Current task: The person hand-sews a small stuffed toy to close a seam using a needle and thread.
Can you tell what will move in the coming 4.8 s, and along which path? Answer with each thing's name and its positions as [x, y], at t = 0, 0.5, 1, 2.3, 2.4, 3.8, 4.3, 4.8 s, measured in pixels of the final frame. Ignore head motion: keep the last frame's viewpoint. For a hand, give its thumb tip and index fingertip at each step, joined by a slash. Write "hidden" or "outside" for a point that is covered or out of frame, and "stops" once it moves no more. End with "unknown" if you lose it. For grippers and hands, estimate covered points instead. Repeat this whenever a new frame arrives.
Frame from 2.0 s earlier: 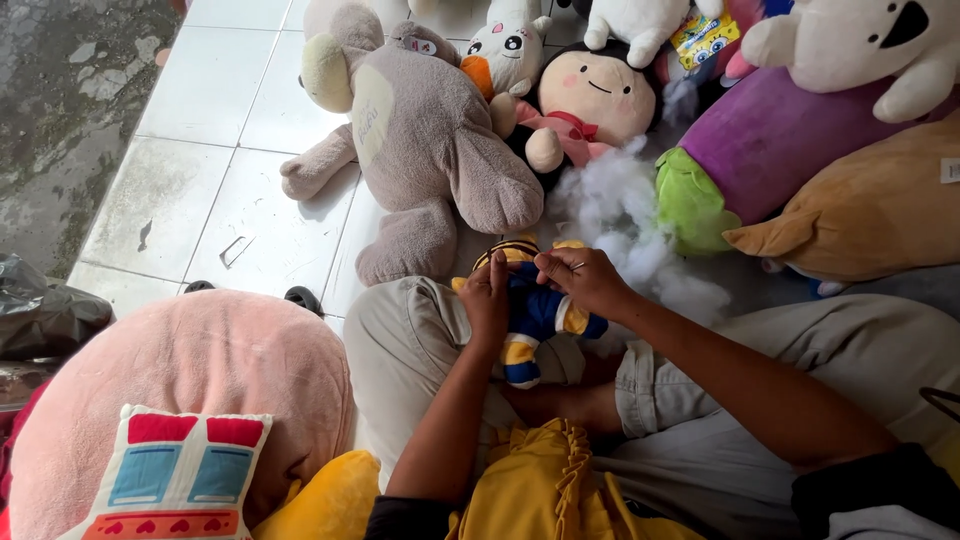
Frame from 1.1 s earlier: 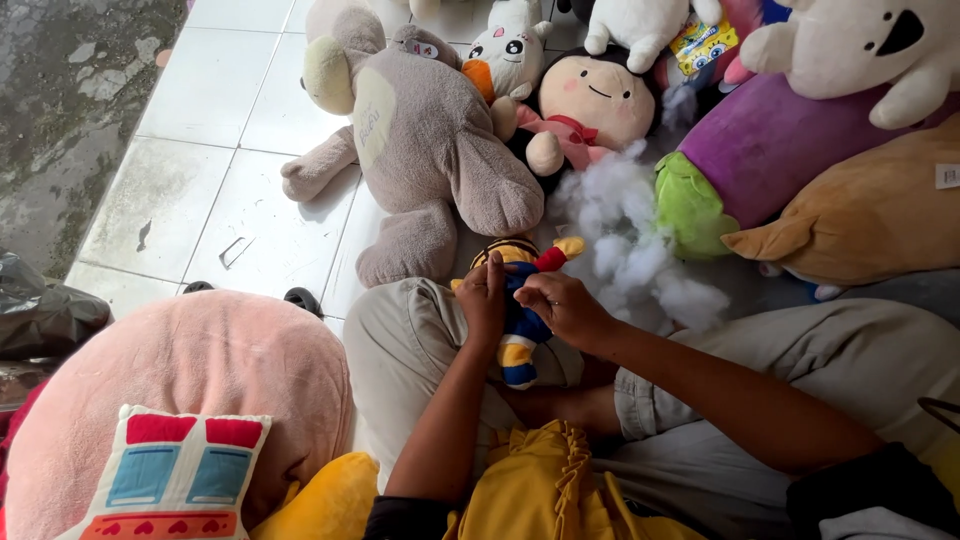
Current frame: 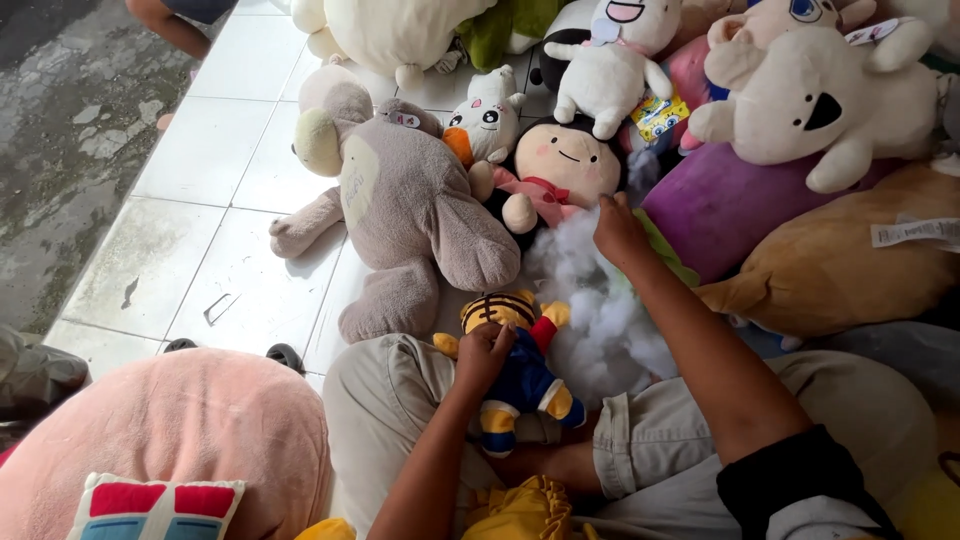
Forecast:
small tuft of white stuffing: hidden hidden [535, 267] [552, 266] [551, 267] [526, 301] hidden hidden
left hand: [511, 321]/[516, 335] [509, 323]/[502, 348] [524, 317]/[508, 297] [560, 269]/[560, 263] [558, 268]/[559, 266] [529, 299]/[535, 299] [536, 313]/[544, 314] [534, 316]/[539, 315]
right hand: [606, 220]/[602, 201] [598, 228]/[591, 228] [540, 263]/[530, 261] [561, 264]/[556, 255] [562, 262]/[557, 254] [538, 296]/[534, 291] [543, 314]/[543, 314] [542, 313]/[529, 318]

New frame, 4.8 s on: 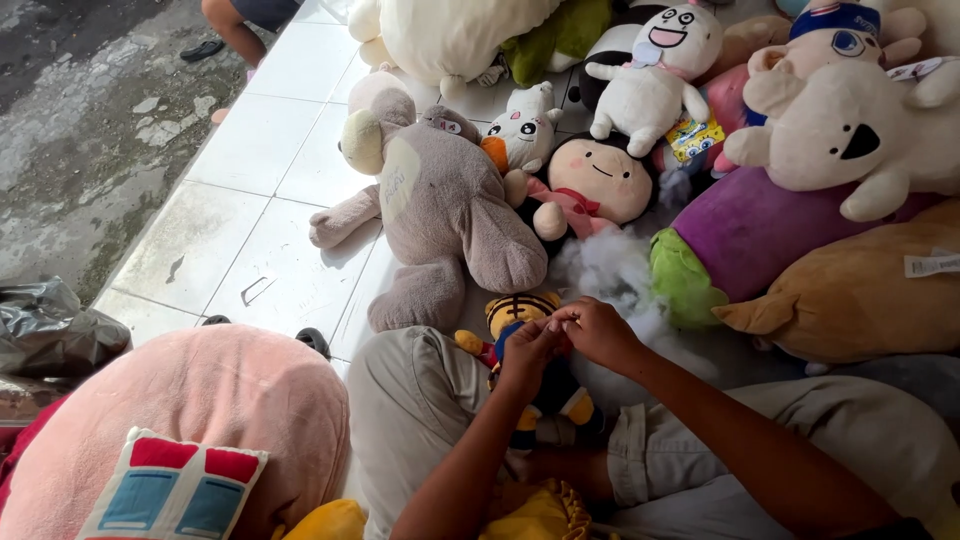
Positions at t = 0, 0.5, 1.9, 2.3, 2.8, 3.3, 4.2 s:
left hand: [557, 323]/[561, 323] [556, 326]/[563, 326] [553, 324]/[561, 331] [547, 323]/[554, 333] [546, 324]/[552, 331] [550, 330]/[553, 341] [540, 359]/[528, 344]
right hand: [565, 320]/[552, 324] [561, 321]/[558, 319] [564, 327]/[556, 322] [551, 325]/[546, 320] [551, 326]/[554, 328] [537, 339]/[537, 335] [552, 349]/[555, 353]

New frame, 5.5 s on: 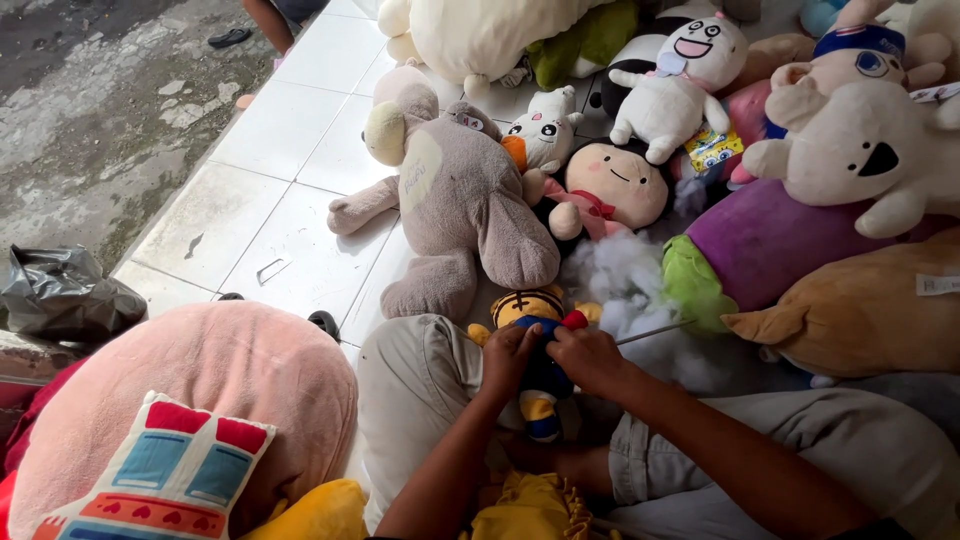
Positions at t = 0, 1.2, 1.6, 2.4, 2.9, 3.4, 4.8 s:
thin metal stuffing rod: [638, 336] hidden [641, 359] [656, 362] [661, 364] [657, 375] hidden
left hand: [536, 326]/[531, 348] [548, 335]/[540, 357] [537, 329]/[535, 343] [535, 330]/[533, 344] [548, 337]/[542, 346] [539, 354]/[539, 330] [528, 318]/[528, 309]
right hand: [558, 346]/[557, 350] [564, 348]/[559, 338] [554, 340]/[557, 331] [552, 360]/[564, 365] [556, 363]/[569, 376] [553, 364]/[561, 363] [569, 329]/[546, 336]

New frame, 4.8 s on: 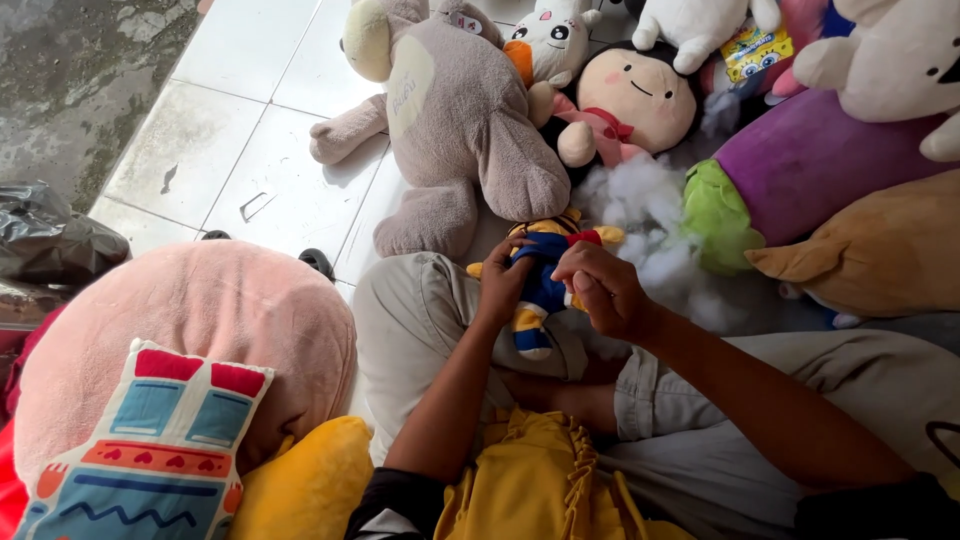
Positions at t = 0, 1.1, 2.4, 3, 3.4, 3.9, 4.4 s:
small tiger plush in blue outfit: [540, 278] [541, 282] [549, 287] [557, 270] [577, 258] [573, 257] [549, 285]
left hand: [533, 254]/[533, 243] [529, 264]/[531, 244] [534, 264]/[534, 244] [523, 262]/[514, 231] [533, 272]/[529, 253] [514, 255]/[514, 254] [537, 272]/[539, 275]
right hand: [580, 269]/[553, 276] [553, 268]/[564, 272] [574, 245]/[576, 257] [580, 236]/[581, 238] [620, 199]/[617, 204] [614, 205]/[610, 209] [545, 281]/[571, 276]

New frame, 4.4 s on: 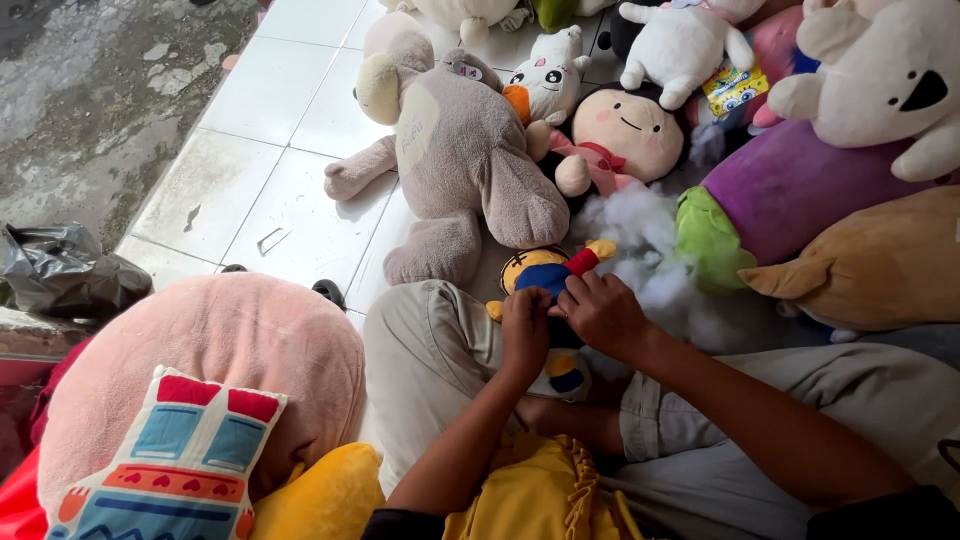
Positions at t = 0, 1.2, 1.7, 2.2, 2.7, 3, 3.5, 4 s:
small tiger plush in blue outfit: [552, 307] [555, 310] [567, 303] [556, 300] [548, 309] [550, 316] [545, 336] [545, 336]
thin metal stuffing rod: hidden hidden [698, 262] [736, 289] [673, 247] [643, 263] [610, 283] [570, 306]
small tuft of white stuffing: hidden hidden hidden hidden [635, 235] [607, 258] [526, 301] [527, 310]
left hand: [541, 296]/[543, 300] [533, 297]/[540, 304] [530, 283]/[534, 287] [620, 332]/[621, 332] [595, 373]/[598, 370] [559, 375]/[561, 369] [526, 300]/[523, 292] [518, 307]/[531, 303]
right hand: [548, 305]/[573, 299] [568, 268]/[574, 287] [664, 189]/[671, 212] [646, 247]/[647, 251] [637, 246]/[629, 238] [601, 265]/[602, 261] [541, 307]/[534, 301] [535, 312]/[533, 292]

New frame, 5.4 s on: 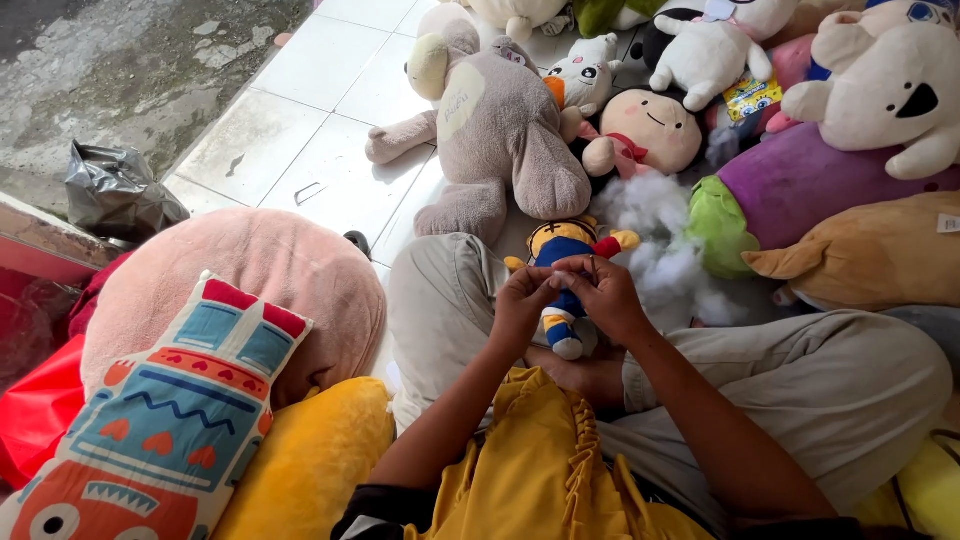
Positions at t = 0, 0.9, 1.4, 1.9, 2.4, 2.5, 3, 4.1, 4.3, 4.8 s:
small tiger plush in blue outfit: [564, 274] [574, 273] [537, 274] [559, 312] [568, 320] [567, 320] [567, 329] [573, 327] stops
thin metal stuffing rod: [595, 278] [650, 276] [632, 290] [615, 295] [605, 297] [604, 292] hidden [593, 275] [592, 282] [607, 273]
small tuft of white stuffing: [558, 279] [626, 244] [606, 245] [582, 276] [565, 283] [564, 283] hidden hidden hidden hidden
left hand: [557, 279]/[556, 274] [577, 318]/[549, 262] [500, 296]/[504, 264] [527, 341]/[532, 301] [565, 297]/[565, 270] [563, 289]/[561, 271] [554, 286]/[556, 294] [572, 298]/[571, 306] [568, 298]/[567, 307] [575, 325]/[570, 299]
right hand: [566, 271]/[556, 261] [627, 240]/[626, 239] [608, 244]/[609, 243] [585, 272]/[582, 269] [568, 278]/[569, 277] [567, 277]/[569, 274] [555, 291]/[558, 288] [560, 300]/[558, 289] [558, 300]/[559, 290] [584, 282]/[584, 285]

